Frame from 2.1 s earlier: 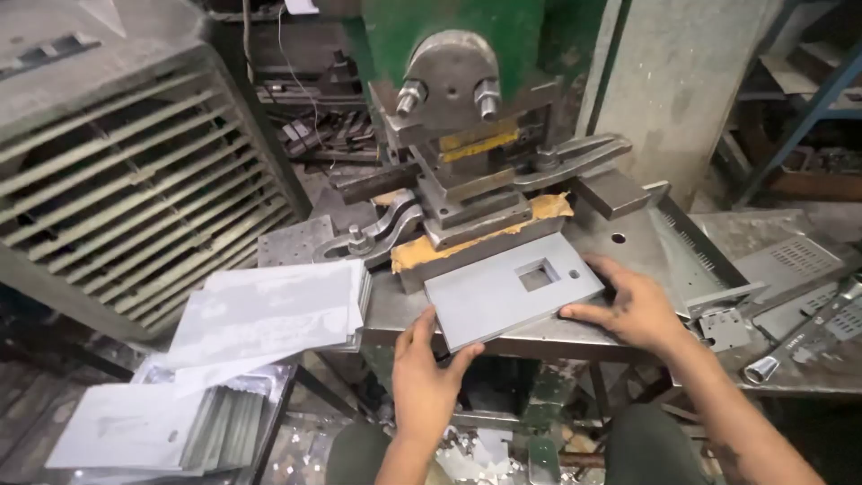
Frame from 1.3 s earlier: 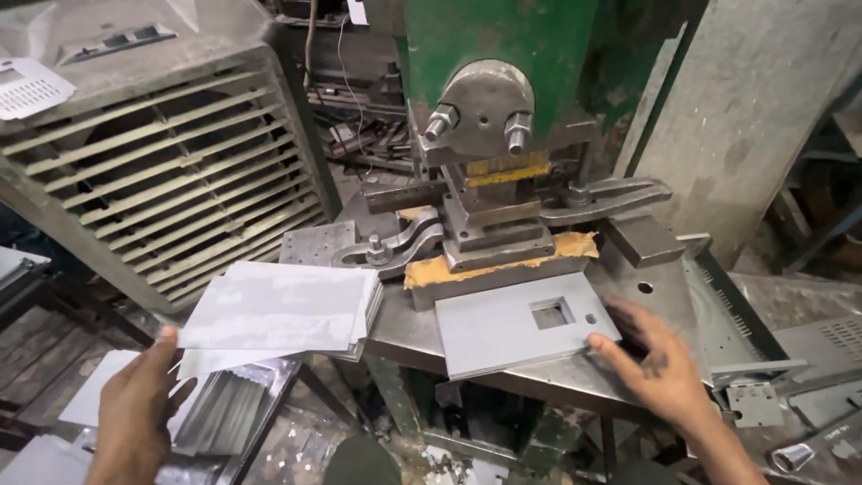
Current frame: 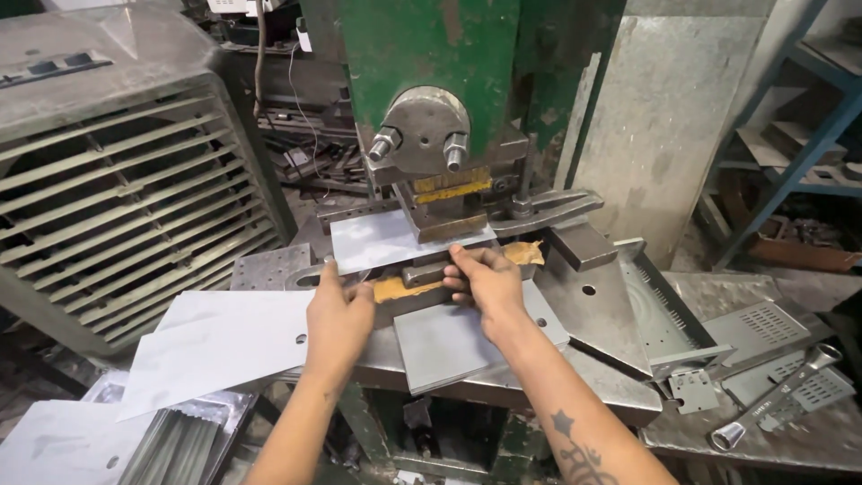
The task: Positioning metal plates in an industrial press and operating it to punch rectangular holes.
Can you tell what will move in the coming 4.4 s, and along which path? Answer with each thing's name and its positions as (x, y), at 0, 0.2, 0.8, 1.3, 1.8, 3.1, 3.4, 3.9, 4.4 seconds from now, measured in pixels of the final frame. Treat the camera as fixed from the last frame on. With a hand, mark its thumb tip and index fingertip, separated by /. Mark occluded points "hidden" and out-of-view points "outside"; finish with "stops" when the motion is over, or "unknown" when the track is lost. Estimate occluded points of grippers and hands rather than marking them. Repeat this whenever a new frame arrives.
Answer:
gray metal plate: (404, 240) (406, 239) (409, 237) (411, 234) (425, 261) (473, 335) (468, 340) stops
gray metal plate: (222, 350) (222, 350) (222, 350) (222, 350) (222, 350) (228, 341) (370, 305) (416, 248) (405, 244)
left hand: (368, 282)/(330, 261) (362, 288)/(334, 260) (360, 286)/(331, 259) (365, 278)/(333, 257) (354, 296)/(358, 292) (122, 395)/(140, 399) (275, 344)/(283, 346) (358, 284)/(350, 280) (353, 294)/(340, 282)
right hand: (455, 248)/(457, 262) (457, 246)/(458, 259) (457, 247)/(458, 260) (458, 244)/(460, 260) (479, 263)/(479, 267) (525, 344)/(523, 363) (475, 346)/(468, 350) (453, 263)/(450, 269) (451, 251)/(446, 260)

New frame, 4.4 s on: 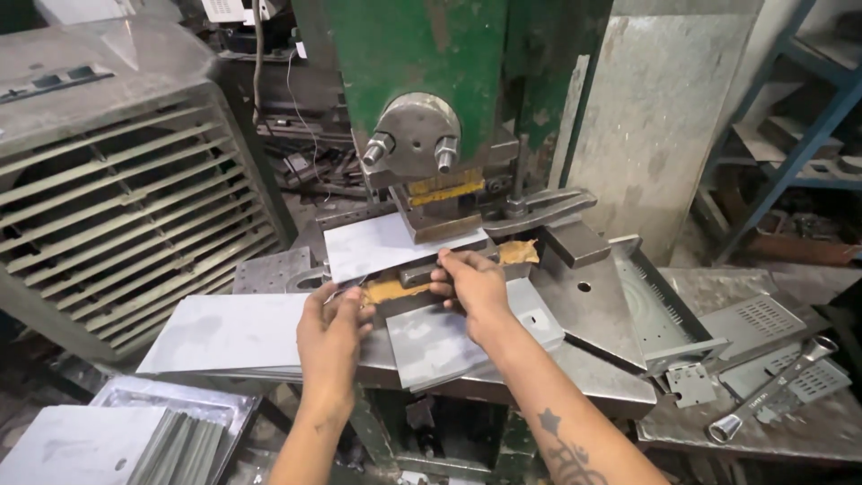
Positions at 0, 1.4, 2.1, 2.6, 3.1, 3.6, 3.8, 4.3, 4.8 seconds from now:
gray metal plate: (401, 245) (407, 239) (407, 239) (428, 265) (471, 333) (474, 328) (474, 327) (450, 334) (450, 334)
gray metal plate: (229, 334) (229, 334) (229, 334) (229, 334) (229, 334) (229, 334) (229, 334) (245, 329) (225, 310)
left hand: (351, 295)/(338, 284) (352, 300)/(336, 273) (355, 287)/(336, 271) (382, 325)/(356, 314) (419, 393)/(370, 370) (437, 392)/(396, 369) (390, 375)/(367, 350) (146, 353)/(117, 380) (120, 380)/(141, 380)
right hand: (448, 251)/(443, 259) (450, 247)/(448, 261) (451, 248)/(450, 263) (475, 275)/(473, 279) (521, 345)/(518, 365) (530, 327)/(550, 303) (534, 329)/(559, 303) (535, 332)/(551, 307) (561, 324)/(568, 306)

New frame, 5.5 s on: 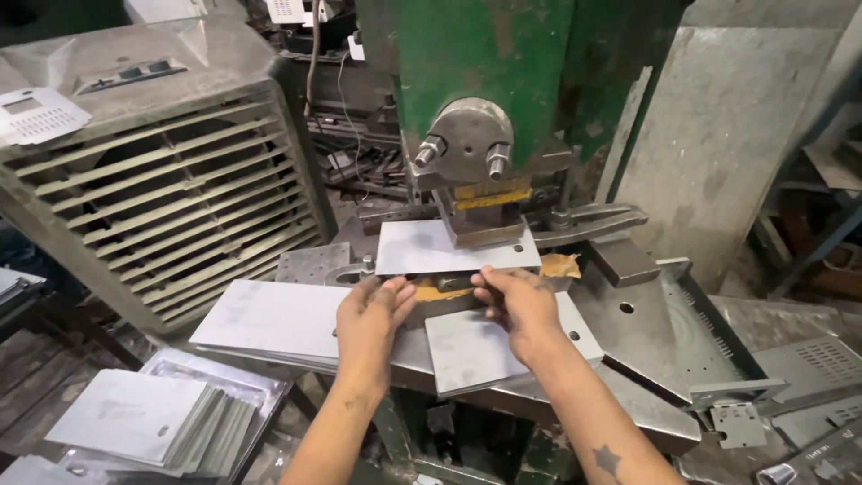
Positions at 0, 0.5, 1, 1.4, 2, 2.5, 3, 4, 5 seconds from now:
gray metal plate: (455, 248) (459, 245) (453, 258) (447, 241) (459, 235) (453, 233) (457, 233) (516, 332) (509, 337)
left hand: (386, 285)/(387, 277) (379, 285)/(376, 279) (377, 281)/(386, 288) (376, 281)/(371, 270) (391, 294)/(379, 268) (391, 295)/(376, 268) (390, 307)/(374, 265) (448, 429)/(423, 372) (213, 360)/(211, 362)
right hand: (488, 270)/(484, 273) (490, 268)/(484, 276) (496, 274)/(491, 278) (486, 259)/(484, 266) (491, 255)/(491, 268) (488, 254)/(489, 268) (491, 255)/(490, 269) (559, 357)/(558, 375) (564, 360)/(560, 377)

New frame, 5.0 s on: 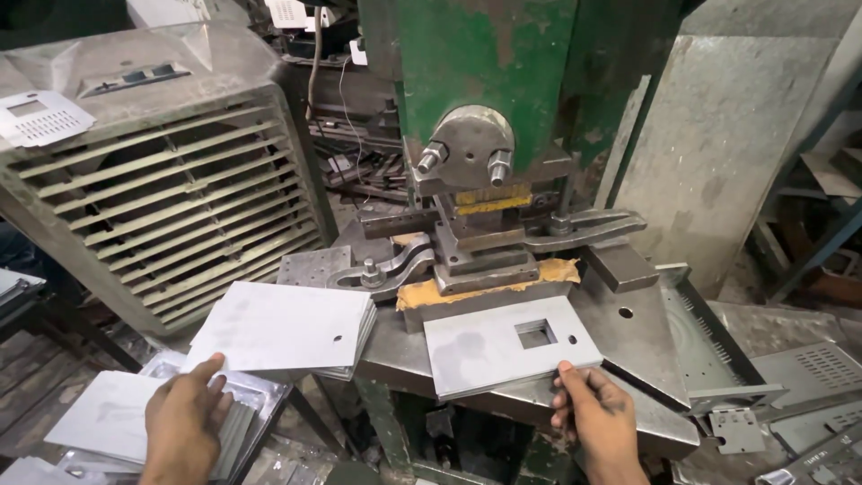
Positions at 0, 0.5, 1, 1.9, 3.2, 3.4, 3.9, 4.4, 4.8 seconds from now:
gray metal plate: (280, 327) (394, 291) (452, 249) (463, 244) (467, 240) (468, 238) (532, 333) (529, 348) (511, 360)
left hand: (213, 363)/(210, 365) (299, 330)/(312, 326) (396, 290)/(381, 281) (410, 300)/(377, 273) (409, 299)/(377, 268) (412, 294)/(377, 263) (456, 414)/(425, 374) (413, 382)/(403, 344) (204, 334)/(160, 348)
right hand: (564, 368)/(560, 385) (516, 364)/(505, 367) (493, 264)/(491, 271) (496, 262)/(494, 271) (498, 261)/(497, 274) (502, 256)/(497, 261) (567, 359)/(565, 367) (563, 369)/(561, 392) (569, 369)/(563, 388)

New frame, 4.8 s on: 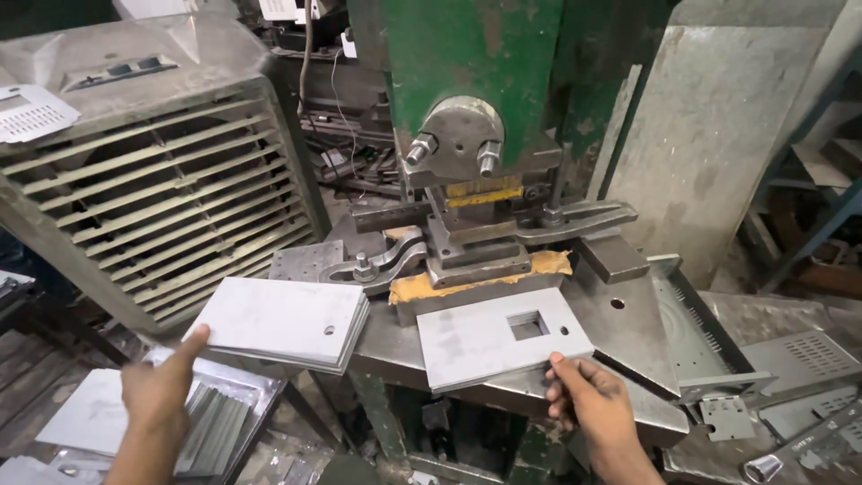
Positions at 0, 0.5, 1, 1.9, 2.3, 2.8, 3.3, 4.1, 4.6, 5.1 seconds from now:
gray metal plate: (279, 319) (263, 301) (452, 270) (442, 239) (443, 240) (445, 233) (493, 309) (504, 338) (492, 343) (492, 343)
gray metal plate: hidden (267, 319) (267, 319) (267, 319) (267, 319) (267, 319) (267, 319) (280, 320) (267, 327) (438, 287)
left hand: (194, 332)/(150, 347) (166, 353)/(178, 355) (369, 293)/(381, 296) (389, 290)/(371, 264) (395, 289)/(371, 264) (391, 291)/(368, 259) (419, 381)/(407, 350) (211, 310)/(162, 314) (173, 368)/(182, 369) (346, 318)/(364, 316)
right hand: (559, 359)/(553, 378) (556, 359)/(549, 377) (500, 297)/(493, 302) (483, 254)/(484, 268) (484, 254)/(483, 269) (487, 248)/(488, 262) (539, 334)/(538, 344) (552, 361)/(553, 385) (552, 360)/(554, 382) (500, 326)/(491, 323)

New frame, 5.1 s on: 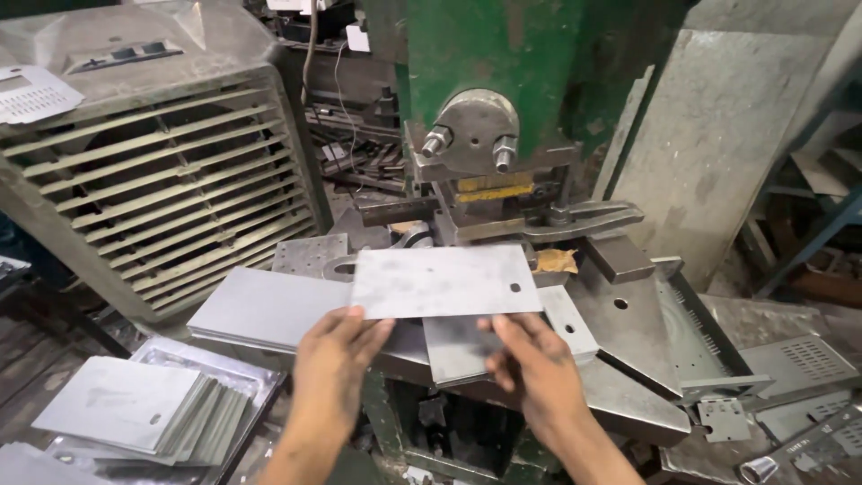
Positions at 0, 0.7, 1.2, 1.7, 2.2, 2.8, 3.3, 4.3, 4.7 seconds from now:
gray metal plate: (444, 280) (445, 238) (453, 233) (452, 234) (454, 235) (488, 275) (515, 337) (504, 335) (504, 335)
gray metal plate: (272, 309) (272, 309) (272, 309) (272, 309) (272, 309) (272, 309) (272, 309) (278, 313) (299, 283)
left hand: (350, 310)/(367, 309) (389, 292)/(371, 262) (389, 297)/(374, 263) (389, 299)/(372, 265) (393, 298)/(374, 261) (418, 352)/(391, 319) (447, 411)/(428, 382) (185, 343)/(189, 343) (192, 296)/(198, 289)
right hand: (502, 320)/(493, 317) (485, 252)/(486, 265) (489, 250)/(489, 263) (488, 251)/(489, 266) (491, 251)/(491, 266) (528, 302)/(528, 310) (557, 357)/(556, 380) (553, 359)/(552, 383) (548, 362)/(543, 382)

